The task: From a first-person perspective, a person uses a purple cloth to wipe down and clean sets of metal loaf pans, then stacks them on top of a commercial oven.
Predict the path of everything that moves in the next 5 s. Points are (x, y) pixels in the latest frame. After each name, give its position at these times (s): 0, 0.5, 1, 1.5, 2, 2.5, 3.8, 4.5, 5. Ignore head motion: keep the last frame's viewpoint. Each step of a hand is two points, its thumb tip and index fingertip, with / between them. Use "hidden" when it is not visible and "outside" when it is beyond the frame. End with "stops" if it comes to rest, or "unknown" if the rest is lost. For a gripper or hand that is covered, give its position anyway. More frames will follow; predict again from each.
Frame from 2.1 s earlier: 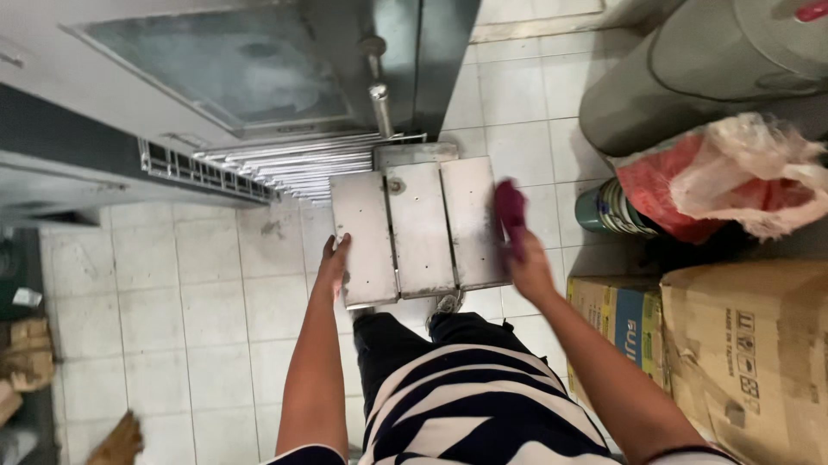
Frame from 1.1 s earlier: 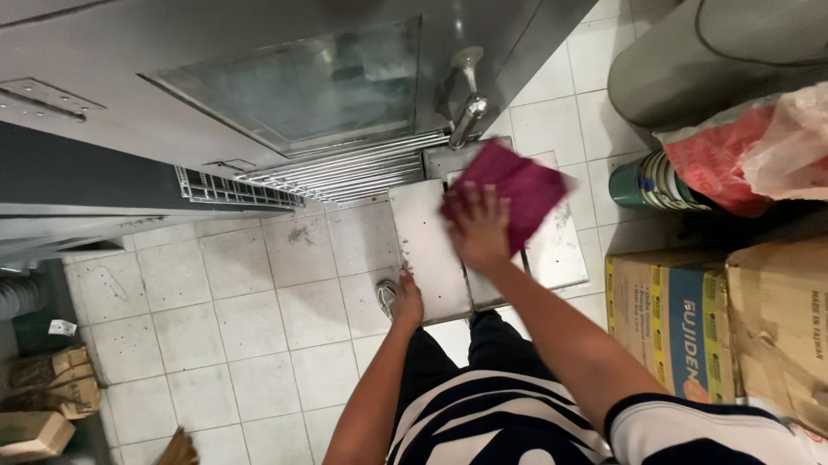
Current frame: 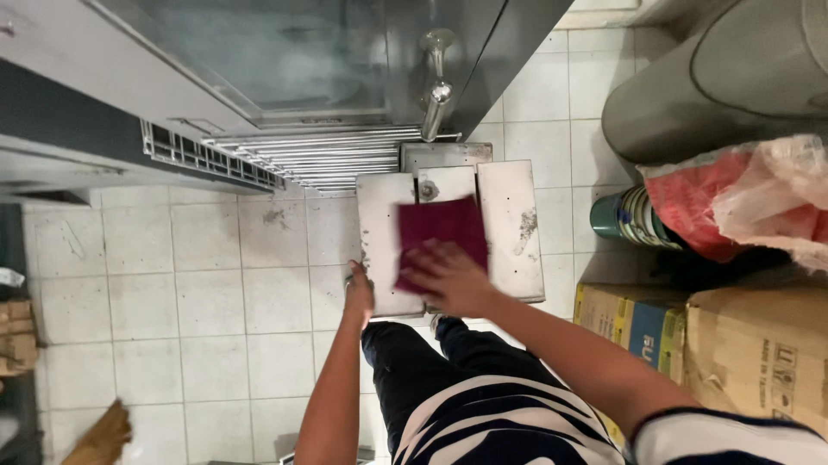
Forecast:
purple cloth: (442, 236) (463, 219) (504, 207) (506, 262) (536, 228) (460, 214) (508, 223) (518, 207) (480, 225)
right hand: (423, 301)/(406, 275) (436, 263)/(425, 250) (471, 227)/(490, 194) (476, 295)/(480, 273) (516, 264)/(519, 243) (429, 279)/(423, 236) (468, 229)/(487, 200) (490, 217)/(503, 189) (452, 249)/(454, 217)

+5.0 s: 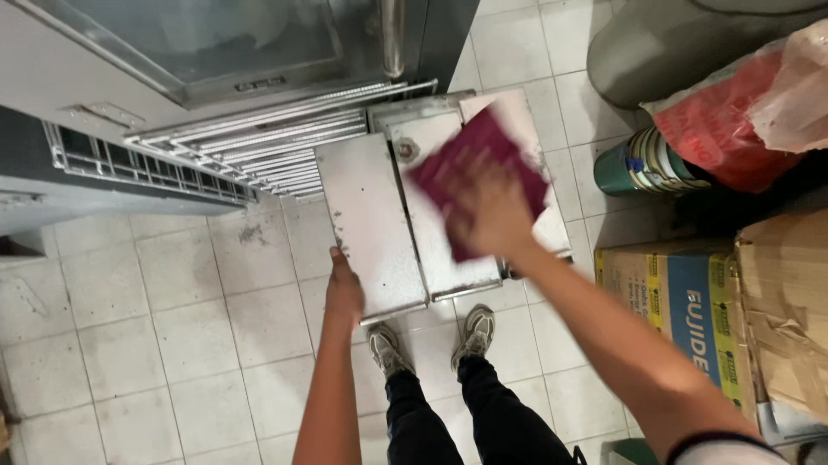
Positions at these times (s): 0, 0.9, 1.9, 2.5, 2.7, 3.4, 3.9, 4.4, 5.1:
purple cloth: (476, 178) (529, 184) (572, 248) (588, 212) (620, 211) (664, 150) (572, 141) (742, 136) (559, 130)
set of three joined metal loaf pans: (444, 204) (447, 214) (445, 212) (465, 212) (490, 190) (492, 175) (463, 197) (485, 178) (468, 183)
left hand: (332, 256)/(346, 267) (342, 247)/(337, 255) (339, 250)/(344, 262) (357, 278)/(344, 257) (383, 296)/(345, 245) (397, 272)/(328, 207) (397, 279)/(340, 213) (394, 278)/(337, 211) (403, 280)/(341, 206)
right hand: (446, 216)/(442, 175) (529, 192)/(538, 160) (571, 231)/(565, 239) (572, 202)/(575, 164) (615, 206)/(616, 176) (654, 186)/(673, 148) (476, 205)/(481, 163) outside/(823, 113) (493, 198)/(494, 158)

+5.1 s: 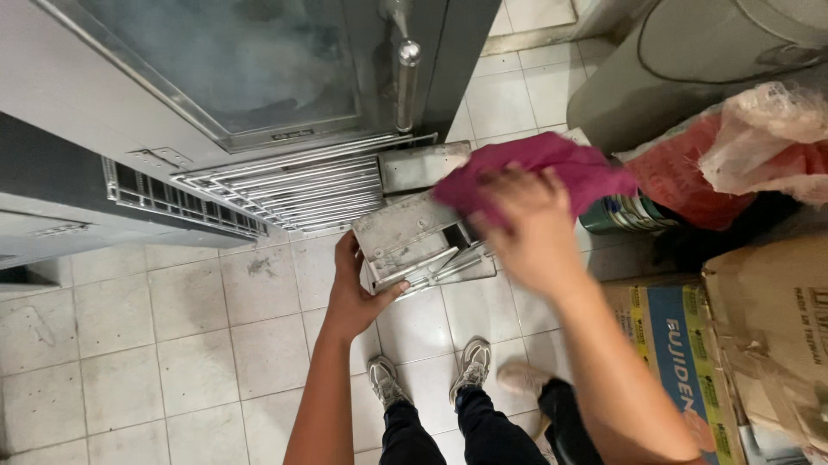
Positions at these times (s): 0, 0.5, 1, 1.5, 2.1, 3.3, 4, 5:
purple cloth: (533, 174) (457, 200) (536, 139) (551, 146) (485, 185) (782, 126) (425, 192) (579, 143)
set of three joined metal loaf pans: (466, 214) (486, 210) (475, 214) (463, 224) (468, 219) (468, 209) (489, 206) (487, 215)
left hand: (414, 292)/(364, 232) (411, 296)/(363, 236) (404, 297)/(357, 235) (411, 297)/(357, 237) (418, 293)/(353, 235) (397, 292)/(352, 229) (405, 292)/(369, 225) (497, 264)/(484, 176)
right hand: (485, 225)/(485, 195) (445, 262)/(430, 229) (510, 202)/(513, 180) (565, 199)/(531, 174) (502, 246)/(456, 228) (787, 128)/(821, 117) (412, 260)/(392, 230) (577, 136)/(567, 128)

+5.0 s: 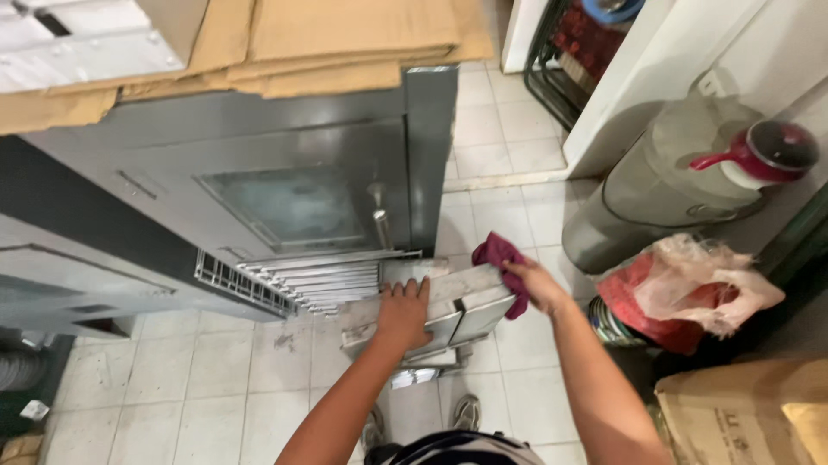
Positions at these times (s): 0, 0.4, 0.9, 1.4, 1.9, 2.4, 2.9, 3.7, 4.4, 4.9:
purple cloth: (505, 269) (511, 276) (514, 330) (532, 360) (545, 389) (449, 320) (454, 280) (459, 235) (441, 266) (431, 307)
set of three joined metal loaf pans: (433, 313) (437, 305) (422, 300) (428, 318) (423, 309) (422, 302) (425, 300) (427, 293) (415, 297) (407, 298)
left hand: (432, 347)/(429, 285) (429, 334)/(435, 282) (399, 314)/(444, 287) (397, 331)/(449, 308) (429, 313)/(447, 323) (403, 316)/(431, 303) (440, 313)/(430, 280) (440, 306)/(436, 279) (418, 302)/(417, 274) (412, 304)/(413, 275)
right hand: (499, 265)/(499, 258) (511, 274)/(509, 267) (526, 323)/(515, 321) (552, 352)/(550, 344) (565, 383)/(559, 374) (453, 320)/(440, 316) (463, 262)/(443, 274) (470, 225)/(452, 239) (444, 255)/(439, 264) (439, 286)/(437, 299)

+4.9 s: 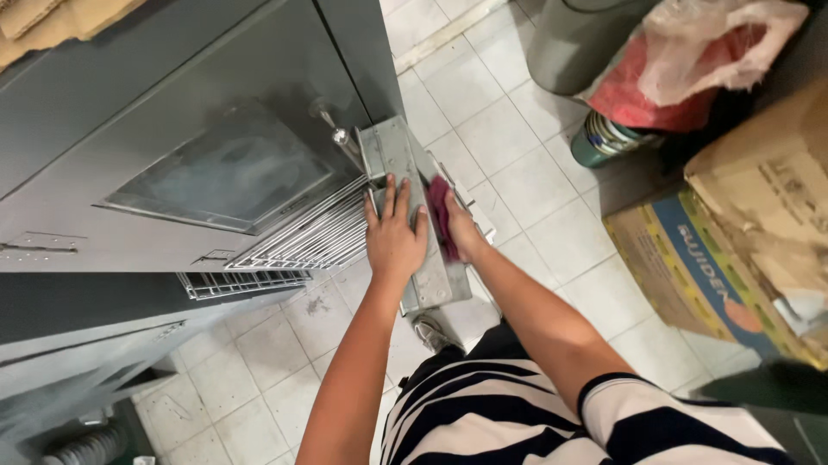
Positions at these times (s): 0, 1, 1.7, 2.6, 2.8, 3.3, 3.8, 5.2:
purple cloth: (441, 213) (457, 260) (463, 264) (439, 233) (436, 223) (417, 145) (454, 241) (449, 242)
left hand: (423, 221)/(408, 190) (424, 219)/(410, 188) (425, 216)/(411, 188) (414, 209)/(402, 182) (404, 216)/(393, 178) (410, 220)/(394, 182) stops
right hand: (441, 187)/(442, 201) (456, 269)/(452, 252) (456, 277)/(459, 256) (430, 249)/(423, 215) (427, 226)/(426, 194) (408, 131)/(409, 106) (446, 233)/(448, 217) (454, 249)/(444, 214)

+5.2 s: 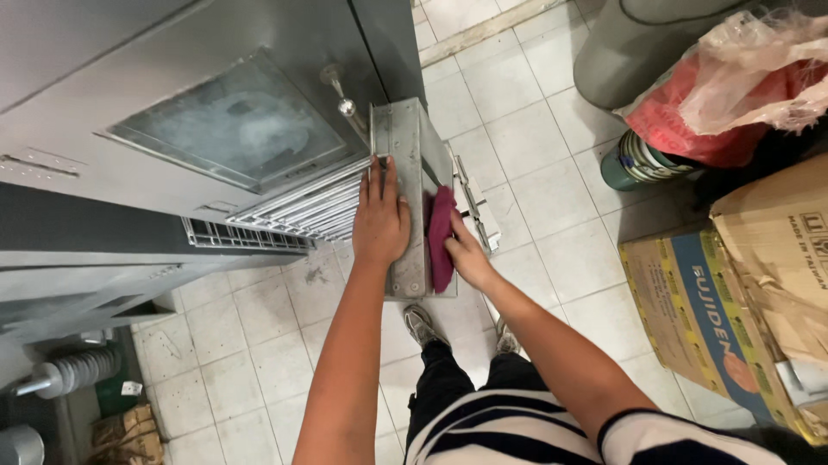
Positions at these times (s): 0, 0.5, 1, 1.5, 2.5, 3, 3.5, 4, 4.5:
purple cloth: (441, 236) (442, 225) (448, 238) (460, 246) (442, 198) (450, 211) (471, 243) (517, 187) (533, 155)
set of three joined metal loaf pans: (414, 200) (414, 200) (414, 202) (416, 204) (412, 202) (416, 203) (424, 209) (439, 214) (437, 196)
left hand: (403, 209)/(393, 167) (400, 208)/(393, 167) (398, 211)/(390, 171) (401, 212)/(392, 171) (399, 208)/(391, 168) (436, 215)/(382, 165) (437, 213)/(376, 161) (416, 280)/(345, 217) (411, 280)/(355, 237)
right hand: (444, 244)/(441, 208) (432, 238)/(444, 176) (437, 247)/(447, 189) (448, 255)/(462, 206) (448, 192)/(440, 181) (466, 201)/(456, 186) (474, 240)/(474, 226) (519, 174)/(503, 180) (549, 152)/(525, 173)

